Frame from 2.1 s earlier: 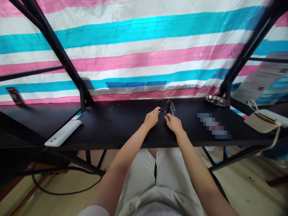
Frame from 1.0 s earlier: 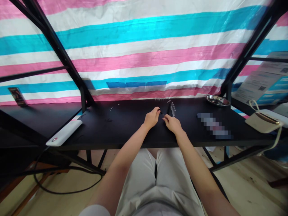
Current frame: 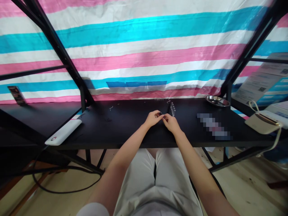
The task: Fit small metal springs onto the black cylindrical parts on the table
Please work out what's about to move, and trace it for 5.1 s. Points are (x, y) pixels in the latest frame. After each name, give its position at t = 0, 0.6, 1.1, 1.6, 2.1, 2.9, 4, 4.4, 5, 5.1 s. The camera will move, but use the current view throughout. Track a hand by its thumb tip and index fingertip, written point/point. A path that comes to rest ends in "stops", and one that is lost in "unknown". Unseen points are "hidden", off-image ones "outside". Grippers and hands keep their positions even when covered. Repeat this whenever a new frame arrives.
black cylindrical part: (159, 115) (140, 109) (126, 110) stops
small metal spring: (162, 116) hidden hidden hidden hidden hidden hidden (127, 115) stops
left hand: (164, 116)/(162, 116) (142, 111)/(140, 113) (129, 113)/(126, 114) (128, 113)/(126, 114) (128, 113)/(126, 115) (129, 114)/(125, 112) (135, 115)/(132, 118) (165, 122)/(168, 112) (167, 116)/(168, 113) (166, 116)/(166, 114)
right hand: (163, 119)/(162, 118) (162, 120)/(160, 119) (163, 117)/(161, 116) (180, 108)/(178, 107) (175, 112)/(178, 110) (173, 113)/(175, 113) (173, 114)/(174, 115) stops

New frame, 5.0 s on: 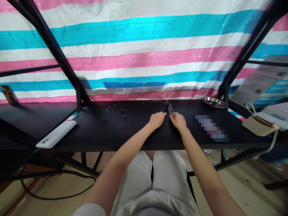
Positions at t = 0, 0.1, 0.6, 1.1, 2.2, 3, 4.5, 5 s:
black cylindrical part: (166, 114) (164, 114) (145, 114) (144, 111) (148, 114) (149, 116) (127, 112) (127, 112)
small metal spring: (171, 116) (172, 116) (164, 118) (152, 111) (152, 115) (151, 117) hidden hidden
left hand: (165, 117)/(166, 114) (164, 117)/(164, 116) (146, 115)/(146, 113) (142, 113)/(142, 111) (145, 115)/(146, 113) (148, 117)/(148, 115) (129, 114)/(128, 115) (129, 115)/(128, 116)
right hand: (171, 116)/(172, 118) (171, 116)/(172, 118) (164, 117)/(166, 118) (153, 116)/(153, 117) (153, 117)/(152, 115) (152, 118)/(152, 115) (149, 121)/(153, 124) (149, 122)/(153, 124)

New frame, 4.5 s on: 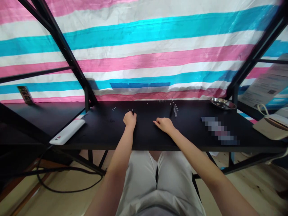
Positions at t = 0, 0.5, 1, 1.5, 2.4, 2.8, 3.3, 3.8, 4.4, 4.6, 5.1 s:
black cylindrical part: hidden hidden hidden hidden (170, 112) (169, 111) (155, 111) (157, 111) (158, 111) (159, 110) (160, 112)
small metal spring: hidden hidden hidden hidden (178, 113) (177, 112) (163, 112) (161, 112) (161, 113) stops
left hand: (135, 114)/(134, 115) (134, 115)/(133, 116) (134, 115)/(133, 116) (135, 116)/(133, 117) (169, 117)/(173, 108) (167, 114)/(169, 113) (153, 112)/(152, 111) (155, 112)/(154, 112) (155, 115)/(155, 107) (155, 116)/(155, 108) (157, 118)/(158, 110)
right hand: (154, 121)/(158, 124) (155, 122)/(158, 124) (155, 121)/(159, 124) (169, 110)/(171, 115) (175, 113)/(177, 112) (175, 113)/(175, 114) (164, 115)/(163, 113) stops

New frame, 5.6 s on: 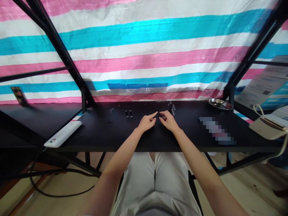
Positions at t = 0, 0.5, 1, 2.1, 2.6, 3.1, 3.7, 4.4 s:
black cylindrical part: (160, 114) (159, 116) (157, 115) hidden (134, 113) stops
small metal spring: (162, 116) hidden hidden hidden hidden (135, 116) stops
left hand: (156, 119)/(157, 112) (157, 118)/(157, 115) (156, 117)/(156, 114) (151, 116)/(149, 123) (150, 118)/(148, 125) (145, 113)/(142, 121) (162, 120)/(164, 114) (167, 113)/(169, 111)

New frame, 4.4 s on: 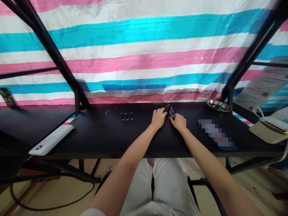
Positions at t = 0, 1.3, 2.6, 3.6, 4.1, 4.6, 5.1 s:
black cylindrical part: (167, 112) (149, 117) (148, 117) (150, 119) (151, 120) stops
small metal spring: (172, 116) (172, 116) (153, 117) (154, 119) (154, 120) (154, 120) hidden
left hand: (165, 116)/(167, 114) (148, 119)/(148, 117) (146, 118)/(146, 117) (148, 119)/(149, 118) stops
right hand: (170, 117)/(173, 118) (171, 118)/(173, 118) (155, 119)/(157, 119) (155, 120)/(155, 120) stops

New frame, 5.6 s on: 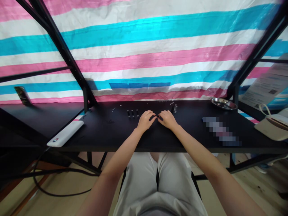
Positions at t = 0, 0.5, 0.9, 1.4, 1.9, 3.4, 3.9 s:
black cylindrical part: (157, 116) (157, 116) (156, 115) (147, 113) (142, 112) stops
left hand: (156, 117)/(156, 116) (156, 117)/(155, 116) (150, 117)/(149, 121) (143, 120)/(141, 123) (142, 120)/(141, 122) (157, 123)/(155, 126) (170, 116)/(170, 112)
right hand: (158, 117)/(159, 118) (157, 118)/(158, 118) (156, 119)/(157, 119) (147, 117)/(148, 116) (142, 116)/(143, 116) (171, 118)/(171, 117) (176, 114)/(178, 114)

